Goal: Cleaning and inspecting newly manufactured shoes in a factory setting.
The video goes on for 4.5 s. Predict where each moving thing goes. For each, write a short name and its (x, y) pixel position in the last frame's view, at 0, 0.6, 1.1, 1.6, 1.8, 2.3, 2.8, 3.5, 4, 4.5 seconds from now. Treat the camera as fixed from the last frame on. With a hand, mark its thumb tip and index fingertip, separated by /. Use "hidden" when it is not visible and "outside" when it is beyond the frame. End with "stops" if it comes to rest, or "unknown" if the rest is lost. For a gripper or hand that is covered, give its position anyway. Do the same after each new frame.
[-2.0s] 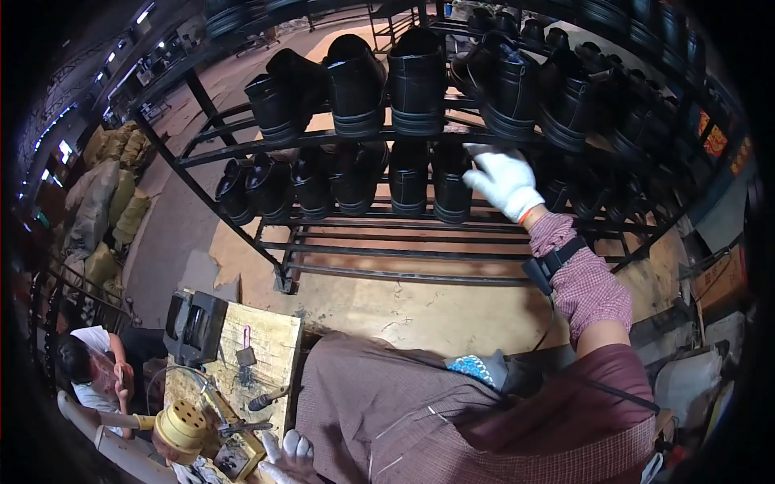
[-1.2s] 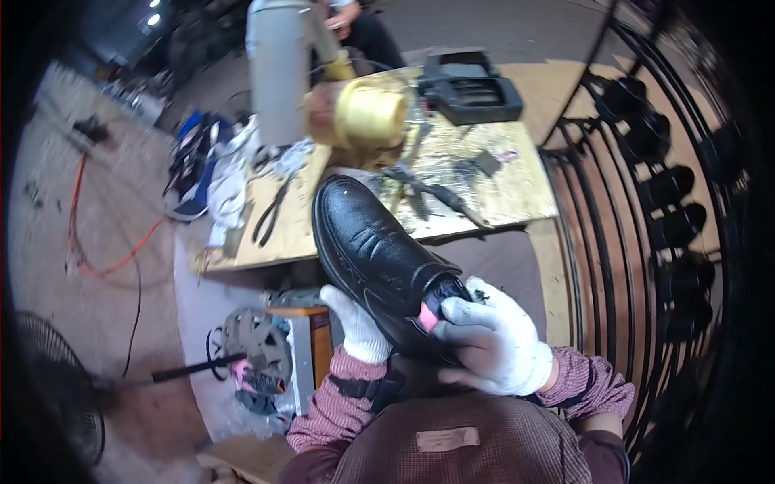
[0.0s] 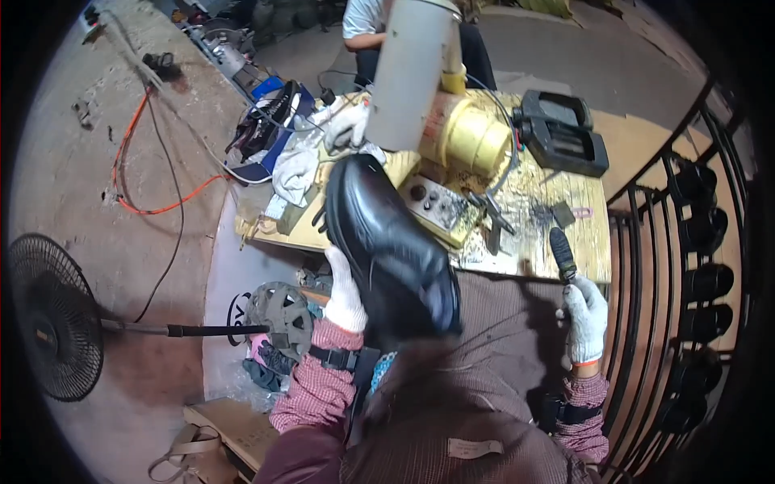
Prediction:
black leather shoe: (390, 248) (448, 342) (415, 305) (423, 315) (440, 330) (447, 350) (426, 330) (371, 229) (360, 227) (346, 171)
dark-tipped polishing brush: (564, 258) (514, 291) (533, 218) stops
small dark square pad: (562, 214) (562, 214) (562, 214) (573, 199) (527, 255) (503, 314) (579, 247) (571, 244) stops
left hand: (326, 245)/(375, 230) (406, 309)/(463, 320) (357, 291)/(421, 293) (371, 294)/(414, 291) (397, 314)/(432, 317) (411, 327)/(445, 329) (377, 310)/(437, 321) (377, 219)/(393, 213) (304, 225)/(341, 203) (311, 150)/(311, 153)
right hand: (568, 289)/(568, 275) (513, 324)/(531, 298) (543, 231)/(554, 209) (574, 202)/(578, 186) (519, 285)/(525, 247) (506, 321)/(512, 305) (578, 258)/(582, 241) (552, 361)/(560, 332) (553, 362)/(562, 333) (546, 367)/(555, 339)

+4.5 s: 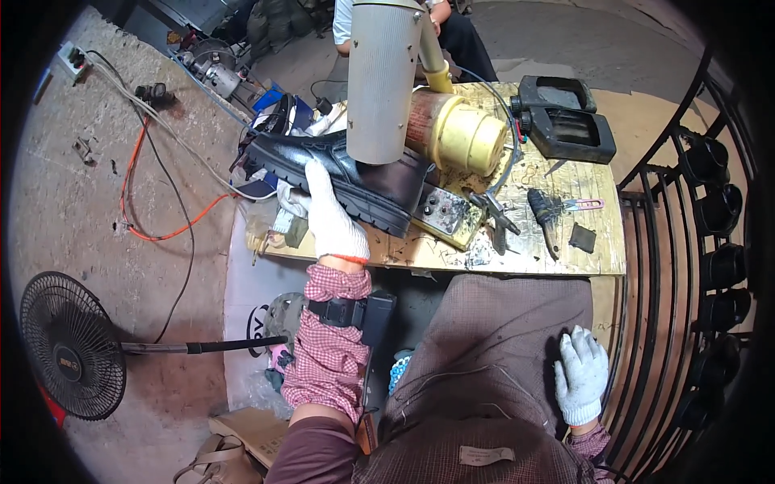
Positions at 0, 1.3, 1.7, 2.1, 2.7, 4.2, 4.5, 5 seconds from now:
black leather shoe: (345, 179) (352, 206) (411, 293) (591, 426) (677, 436) stops
black leather shoe: hidden hidden hidden hidden hidden (393, 212) (387, 210) (368, 225)
left hand: (306, 163)/(309, 164) (293, 237)/(337, 207) (363, 286)/(406, 247) (520, 308)/(540, 298) (522, 315)/(531, 300) (353, 215)/(392, 198) (388, 205)/(418, 196) (368, 222)/(403, 207)
right hand: (560, 366)/(568, 337) (558, 375)/(571, 351) (504, 395)/(516, 334) outside/(595, 469) unknown

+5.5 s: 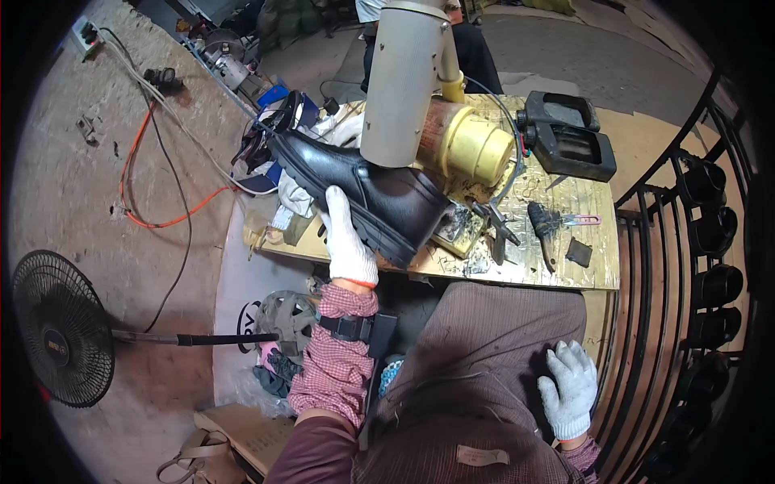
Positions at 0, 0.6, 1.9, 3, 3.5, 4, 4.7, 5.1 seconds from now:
black leather shoe: (361, 194) (375, 223) (398, 290) (646, 482) (646, 482) hidden hidden hidden
black leather shoe: hidden hidden hidden hidden (605, 465) (433, 285) (388, 208) (371, 200)
left hand: (330, 191)/(341, 188) (348, 208)/(326, 218) (404, 277)/(406, 256) (484, 274)/(502, 266) (491, 316)/(503, 295) (366, 280)/(413, 253) (330, 215)/(357, 196) (322, 201)/(339, 189)
right hand: (540, 380)/(553, 357) (469, 308)/(441, 273) (498, 410)/(511, 359) unknown

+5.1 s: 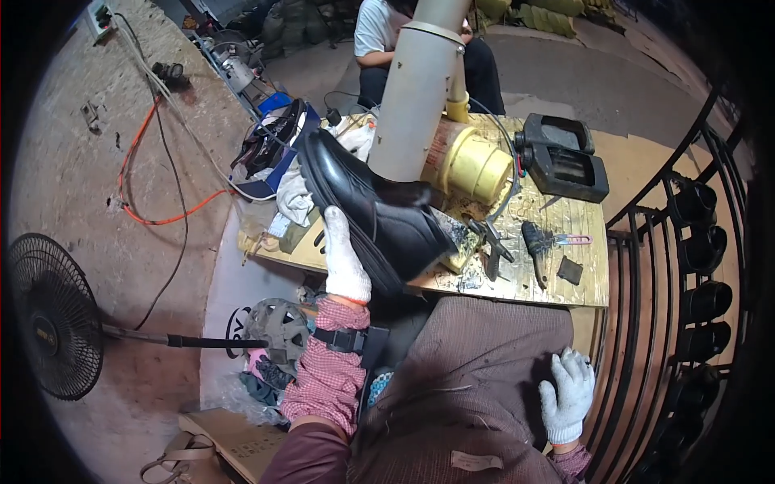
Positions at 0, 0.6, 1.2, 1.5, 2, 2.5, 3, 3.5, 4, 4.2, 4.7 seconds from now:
black leather shoe: (373, 212) (365, 209) (351, 241) (388, 248) (376, 238) (354, 232) (344, 248) (384, 294) stops
dark-tipped polishing brush: (534, 250) (534, 250) (534, 250) (534, 250) (534, 250) (534, 250) (534, 250) (542, 250) (462, 353) (449, 346) (451, 356)
left hand: (326, 209)/(342, 199) (335, 192)/(325, 194) (300, 247)/(323, 221) (338, 251)/(380, 232) (370, 234)/(386, 216) (301, 246)/(332, 212) (287, 267)/(323, 234) (323, 295)/(369, 265) (333, 299)/(382, 273) (332, 301)/(377, 274) (341, 298)/(379, 274)
right hand: (542, 384)/(558, 360) (488, 348)/(482, 314) (493, 395)/(491, 389) (529, 394)/(534, 371) (536, 392)/(541, 369) (515, 385)/(518, 361) (548, 313)/(556, 287) (555, 261)/(562, 237) (488, 369)/(478, 356) (483, 365)/(472, 350) (482, 370)/(471, 354)

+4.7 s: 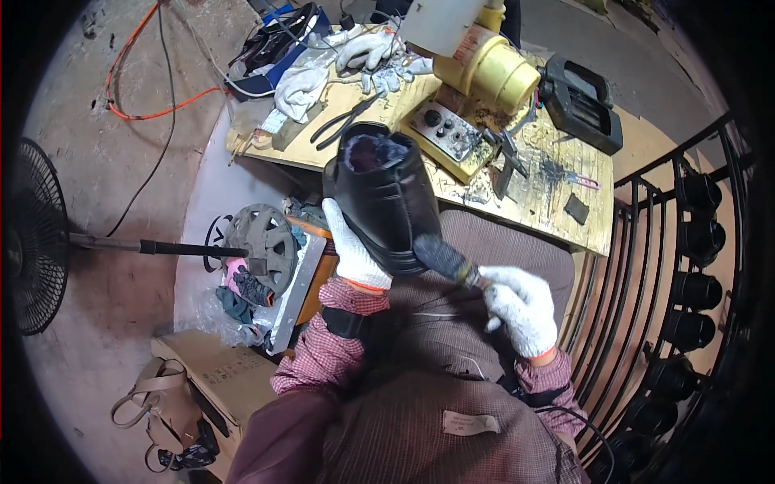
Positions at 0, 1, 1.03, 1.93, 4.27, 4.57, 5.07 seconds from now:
black leather shoe: (383, 200) (404, 222) (405, 221) (411, 266) (364, 209) (376, 211) (596, 474)
dark-tipped polishing brush: (453, 266) (566, 185) stops
metal spray gun with hose: (509, 159) (509, 159) (509, 159) (552, 203) (523, 187) (511, 158) (511, 158)
left hand: (330, 197)/(375, 173) (360, 201)/(420, 203) (357, 202)/(419, 200) (399, 258)/(443, 257) (340, 201)/(365, 181) (338, 201)/(388, 188) (564, 293)/(568, 296)
right hand: (484, 289)/(472, 270) (529, 317)/(544, 288) (522, 327)/(537, 298) (546, 220)/(526, 220) (515, 204)/(516, 185) (516, 226)/(532, 196) (569, 483)/(590, 477)

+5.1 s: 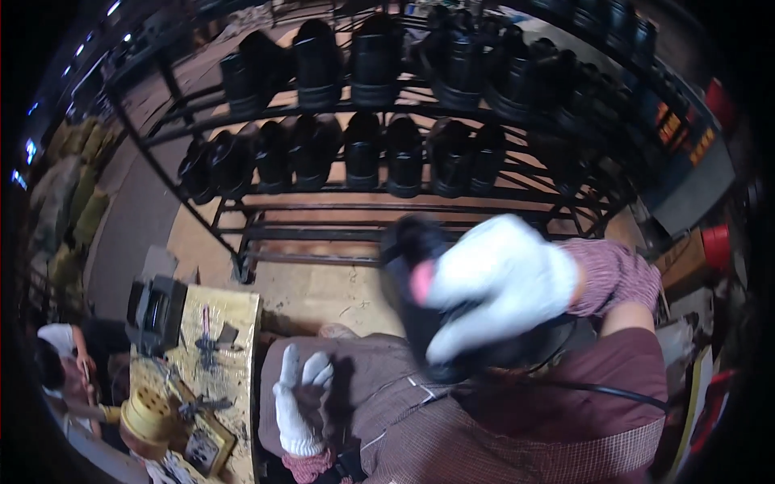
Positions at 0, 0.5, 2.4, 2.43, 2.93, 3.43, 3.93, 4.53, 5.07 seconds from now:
black leather shoe: (430, 302) (528, 169) hidden hidden hidden hidden hidden hidden hidden
black leather shoe: (563, 167) (563, 167) (206, 478) (206, 477) outside (251, 472) outside outside outside
left hand: (269, 387)/(287, 353) (244, 393)/(258, 367) outside/(193, 481) outside/(191, 479) outside/(192, 461) outside/(246, 474) outside outside outside
right hand: (439, 352)/(438, 306) (537, 164)/(543, 160) (329, 387)/(313, 371) (329, 385)/(313, 370) (331, 386)/(312, 373) (334, 394)/(314, 382) (343, 379)/(325, 368) (254, 446)/(227, 448) (337, 406)/(333, 398)

